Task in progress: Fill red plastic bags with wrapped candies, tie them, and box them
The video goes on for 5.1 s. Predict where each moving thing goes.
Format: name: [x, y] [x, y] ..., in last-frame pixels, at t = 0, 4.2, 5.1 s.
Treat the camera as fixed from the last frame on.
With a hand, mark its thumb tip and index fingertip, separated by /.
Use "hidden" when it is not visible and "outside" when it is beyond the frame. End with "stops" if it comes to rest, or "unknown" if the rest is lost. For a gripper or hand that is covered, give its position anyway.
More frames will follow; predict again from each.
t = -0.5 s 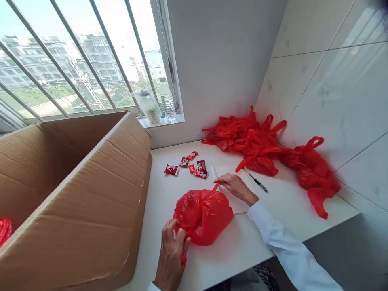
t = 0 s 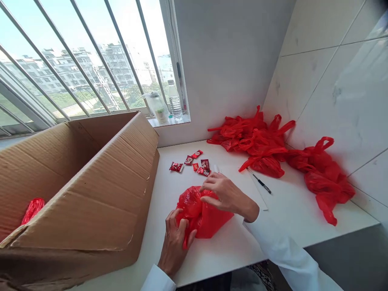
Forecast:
empty red plastic bag: [327, 181] [327, 181] [311, 195]
right hand: [204, 199]/[202, 195] [311, 176]/[339, 180] [305, 194]/[317, 195]

